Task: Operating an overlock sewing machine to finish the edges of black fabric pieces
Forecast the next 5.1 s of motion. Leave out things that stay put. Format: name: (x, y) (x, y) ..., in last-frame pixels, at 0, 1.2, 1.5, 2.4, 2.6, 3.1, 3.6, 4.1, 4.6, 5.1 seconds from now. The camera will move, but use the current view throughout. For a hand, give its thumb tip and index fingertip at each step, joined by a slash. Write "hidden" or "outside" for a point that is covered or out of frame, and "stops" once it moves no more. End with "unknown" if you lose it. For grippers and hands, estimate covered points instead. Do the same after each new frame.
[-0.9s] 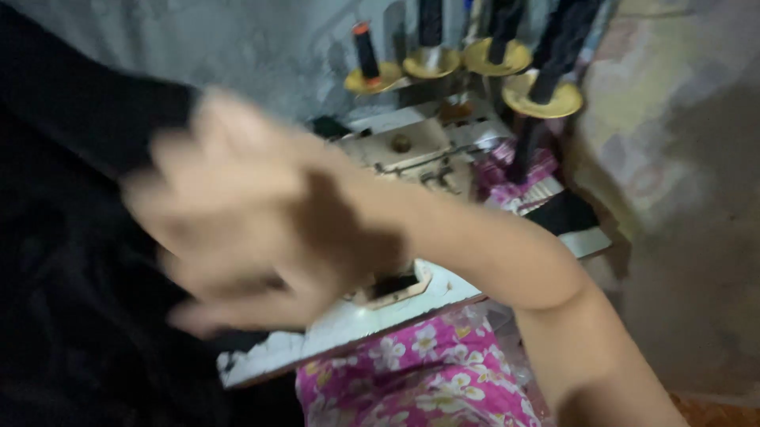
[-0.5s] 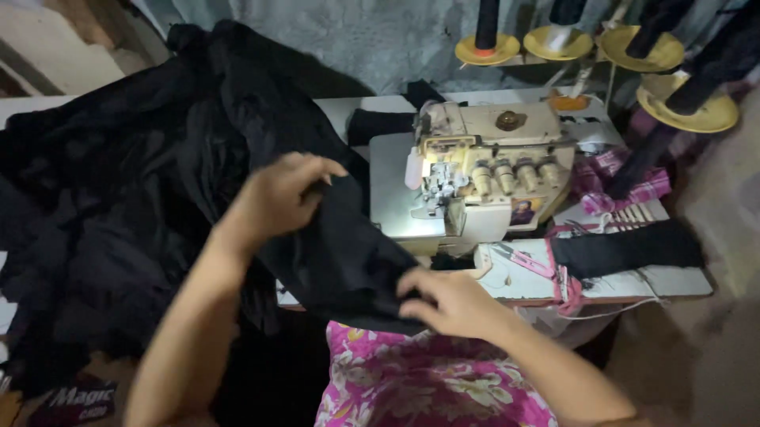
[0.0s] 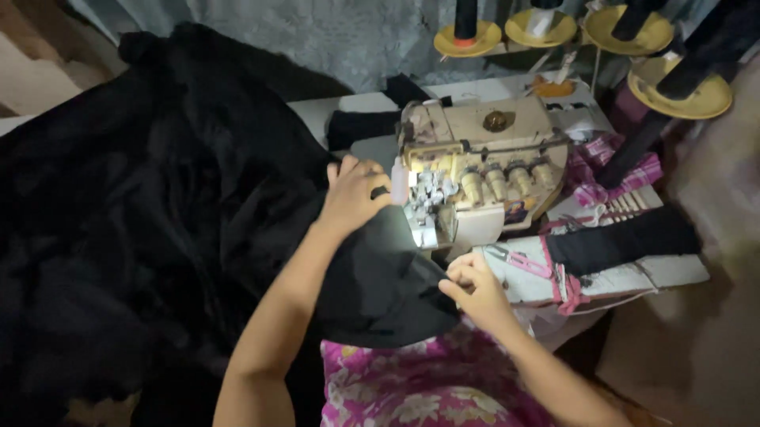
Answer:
large black garment: (196, 208) (264, 206) stops
black fabric strip: (623, 240) (623, 240) (633, 233) (715, 230) (602, 290) (465, 321) (447, 310) (451, 355) (463, 326) (462, 322)
left hand: (391, 199)/(383, 192) (373, 232)/(378, 218) (349, 256)/(354, 247) (350, 268)/(356, 265) (410, 284)/(418, 273) (467, 307)/(458, 307) (422, 289)/(423, 298) (379, 353)/(359, 358) (425, 319)/(431, 318) (423, 304)/(405, 300)
right hand: (438, 287)/(448, 289) (534, 258)/(539, 250) (566, 257)/(565, 233) (721, 227)/(724, 223) (600, 266)/(601, 268) (491, 284)/(489, 275) (476, 289)/(460, 292) (505, 342)/(488, 338) (493, 293)/(477, 293) (489, 303)/(470, 289)

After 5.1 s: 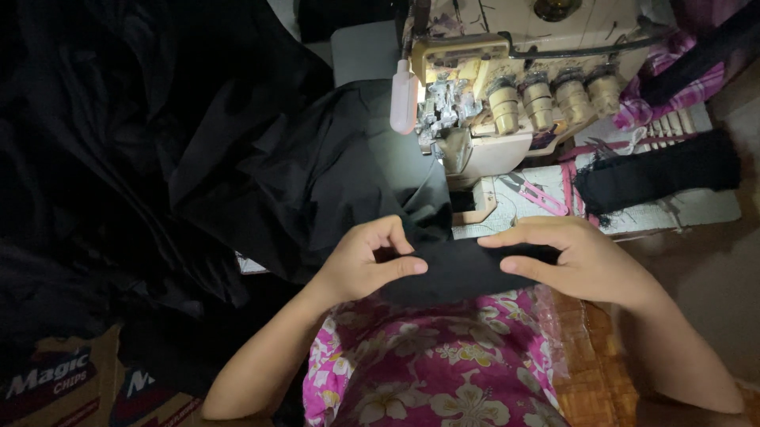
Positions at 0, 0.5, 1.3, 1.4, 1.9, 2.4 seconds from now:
black fabric strip: (463, 270) (463, 274) (473, 257) (473, 257) (431, 245) (426, 251)
left hand: (424, 264)/(401, 258) (422, 255)/(422, 261) (441, 286)/(452, 275) (445, 280)/(461, 273) (426, 252)/(418, 200) (422, 249)/(405, 198)
right hand: (505, 263)/(482, 244) (493, 243)/(483, 252) (498, 240)/(505, 247) (490, 227)/(491, 219) (436, 299)/(458, 307) (438, 290)/(457, 299)

